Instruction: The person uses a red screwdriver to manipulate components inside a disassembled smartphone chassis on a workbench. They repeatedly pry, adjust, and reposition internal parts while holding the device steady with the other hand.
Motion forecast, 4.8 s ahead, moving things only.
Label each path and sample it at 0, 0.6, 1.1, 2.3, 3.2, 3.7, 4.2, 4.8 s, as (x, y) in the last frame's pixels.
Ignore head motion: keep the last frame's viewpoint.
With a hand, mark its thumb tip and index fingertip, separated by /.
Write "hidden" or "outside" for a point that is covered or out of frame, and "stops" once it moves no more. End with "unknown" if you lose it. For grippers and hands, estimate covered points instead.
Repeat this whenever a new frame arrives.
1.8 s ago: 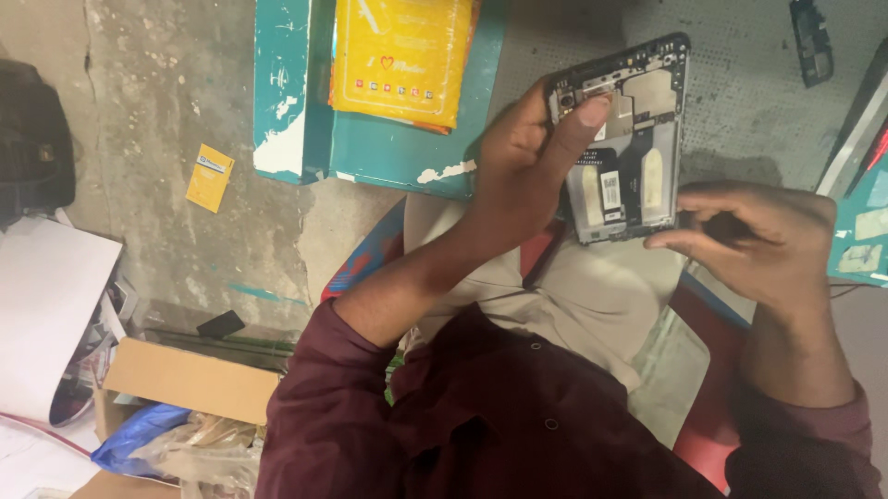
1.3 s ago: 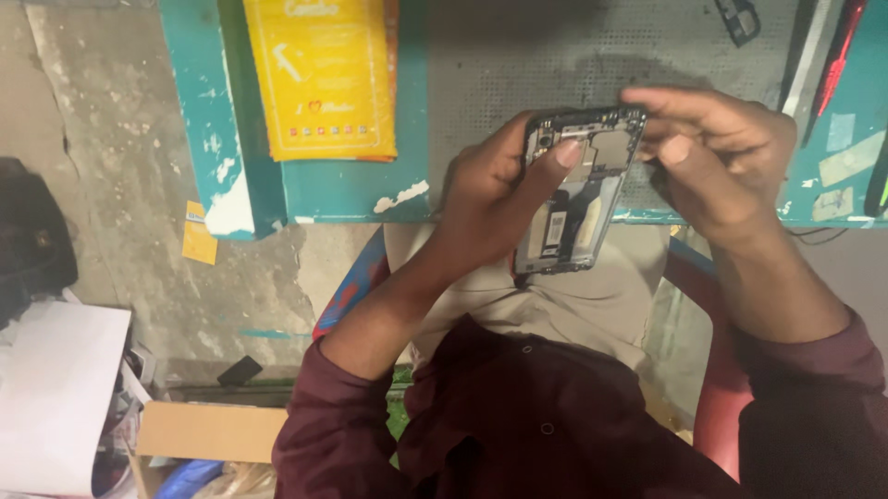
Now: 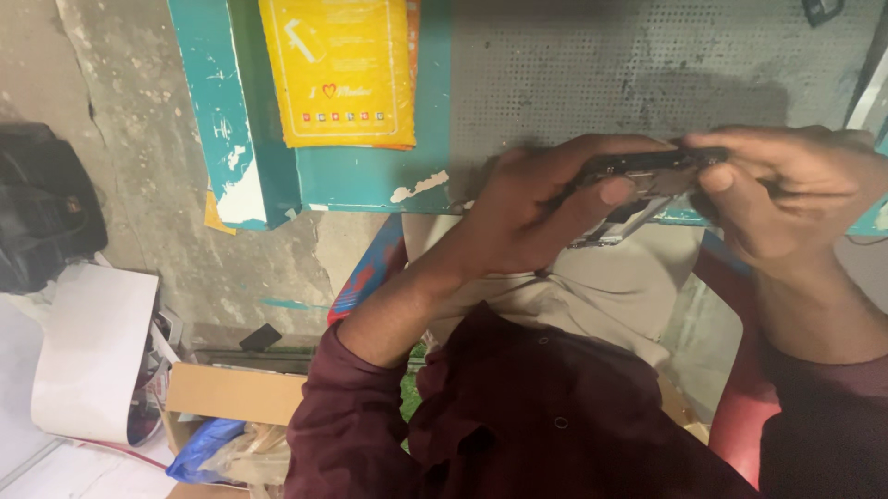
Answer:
opened smartphone chassis: (635, 191) (629, 195) (610, 171) (617, 163) (636, 164) (633, 170) (641, 162) (644, 164)
left hand: (624, 190)/(649, 157) (611, 172)/(634, 147) (576, 125)/(602, 97) (567, 150)/(597, 69) (601, 173)/(614, 52) (607, 170)/(625, 70) (620, 163)/(628, 64) (615, 174)/(629, 66)
right hand: (715, 173)/(706, 142) (704, 162)/(700, 126) (680, 155)/(687, 96) (690, 138)/(695, 78) (666, 143)/(677, 110) (671, 146)/(687, 114) (679, 144)/(691, 100) (682, 145)/(693, 95)

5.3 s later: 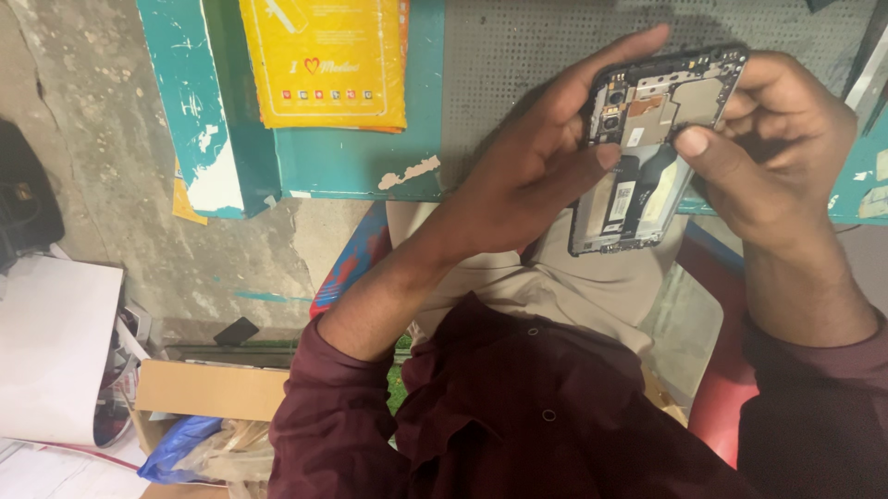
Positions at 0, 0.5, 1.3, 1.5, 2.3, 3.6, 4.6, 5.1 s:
opened smartphone chassis: (649, 150) (650, 150) (648, 149) (647, 149) (645, 151) (619, 72) (648, 116) (656, 100)
red screwdriver: outside outside outside outside outside outside outside (836, 65)
left hand: (619, 158)/(641, 50) (622, 156)/(650, 72) (628, 148)/(650, 74) (630, 145)/(652, 69) (624, 140)/(647, 60) (579, 92)/outside (545, 179)/(552, 50) (555, 184)/(543, 49)
right hand: (691, 131)/(701, 87) (688, 132)/(699, 96) (686, 137)/(696, 97) (682, 132)/(693, 88) (681, 135)/(689, 82) (591, 203)/(805, 40) (673, 178)/outside (718, 143)/(843, 15)

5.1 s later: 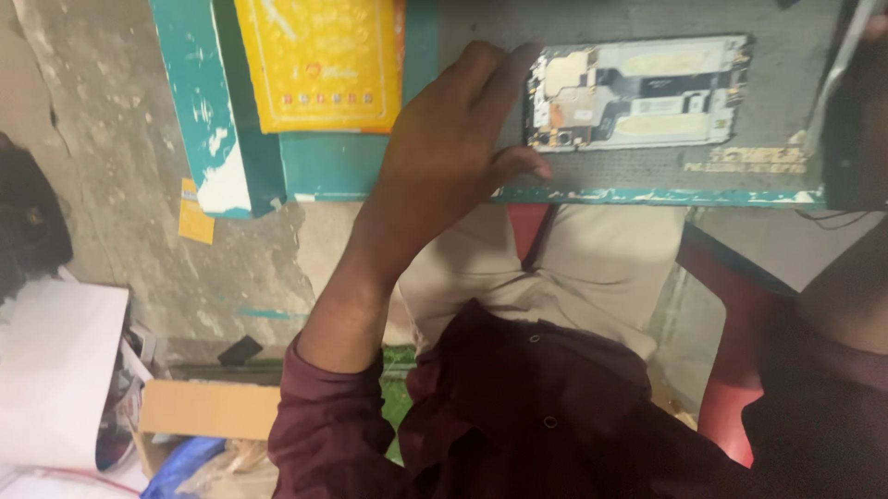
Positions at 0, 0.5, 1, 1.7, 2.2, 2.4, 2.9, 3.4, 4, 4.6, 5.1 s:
opened smartphone chassis: (638, 94) (628, 94) (617, 93) (616, 89) (615, 89) (615, 89) (614, 96) (599, 105) stops
red screwdriver: (812, 53) (741, 50) (676, 46) (616, 100) (598, 113) (592, 124) (591, 119) (551, 128) (558, 126) (573, 112) (566, 112)
left hand: (548, 178)/(533, 49) (549, 172)/(539, 53) (555, 181)/(533, 44) (557, 178)/(526, 40) (557, 178)/(530, 43) (558, 177)/(533, 43) (554, 179)/(529, 53) (546, 176)/(518, 68) (540, 178)/(511, 69) (539, 169)/(505, 58) (547, 165)/(513, 54)
right hand: (700, 138)/(803, 15) (775, 96)/(800, 60) (657, 73)/(660, 51) (589, 109)/(649, 60) (594, 114)/(636, 87) (591, 115)/(626, 94) (588, 117)/(648, 105) (544, 123)/(601, 112) (567, 110)/(578, 96) (568, 120)/(620, 89) (554, 122)/(618, 92)

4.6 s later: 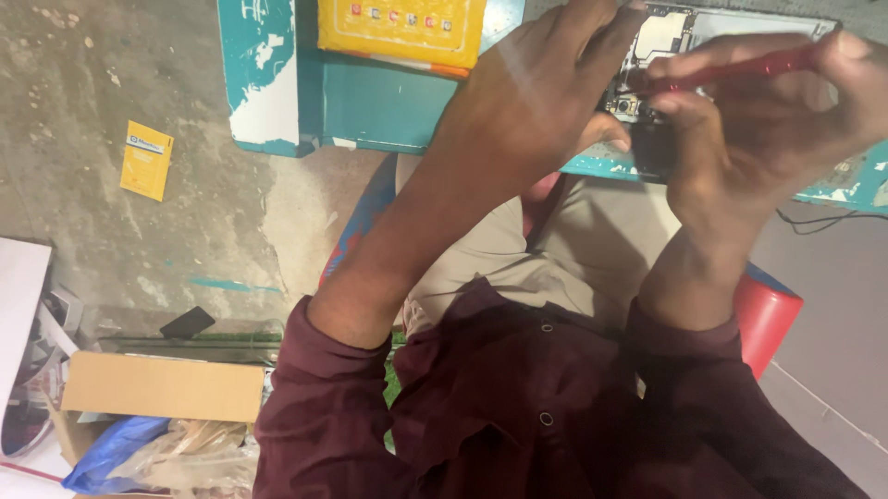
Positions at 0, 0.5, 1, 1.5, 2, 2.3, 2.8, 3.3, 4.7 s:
red screwdriver: (735, 69) (728, 68) (728, 57) (727, 54) (746, 63) (738, 60) (794, 40) (796, 38) (760, 36)
right hand: (676, 89)/(829, 40) (660, 90)/(825, 44) (650, 91)/(821, 47) (640, 90)/(826, 47) (632, 93)/(837, 46) (626, 110)/(841, 45) (658, 71)/outside (674, 57)/outside (700, 33)/(862, 10)

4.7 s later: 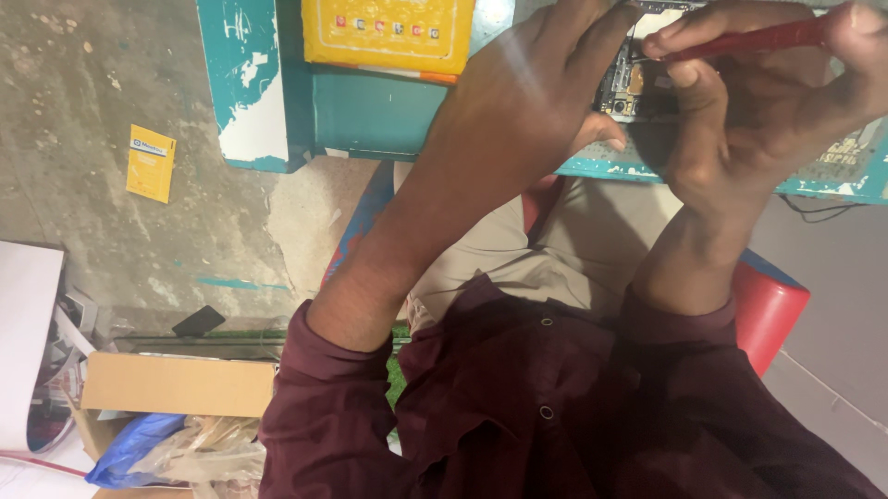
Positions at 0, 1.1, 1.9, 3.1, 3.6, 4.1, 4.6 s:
red screwdriver: (742, 42) (742, 39) (732, 51) (740, 21) (713, 39) (722, 25) (712, 22)
right hand: (684, 37)/(841, 18) (683, 46)/(831, 19) (663, 58)/(840, 12) (667, 48)/outside (663, 63)/(850, 11) (670, 52)/outside (679, 47)/outside

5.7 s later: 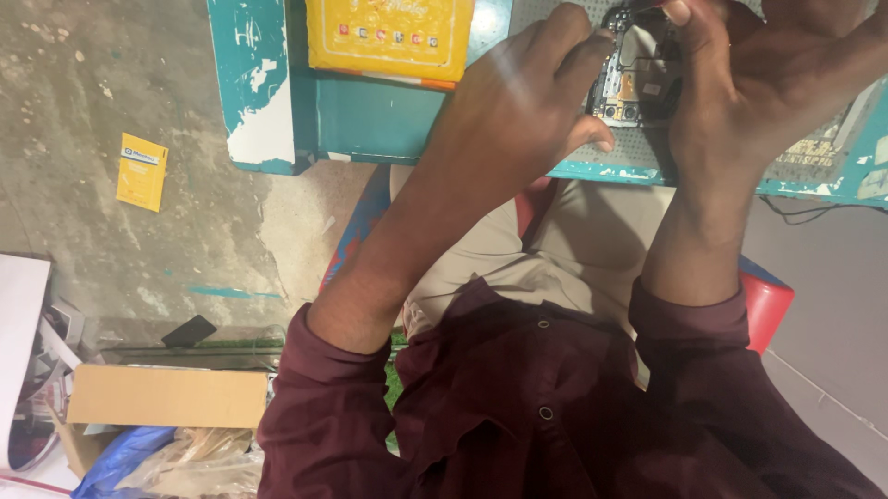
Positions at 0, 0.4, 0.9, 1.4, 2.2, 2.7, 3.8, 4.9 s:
right hand: (690, 5)/outside (679, 8)/outside (678, 22)/outside (677, 13)/outside (708, 13)/outside (689, 15)/outside (672, 23)/outside (678, 22)/outside

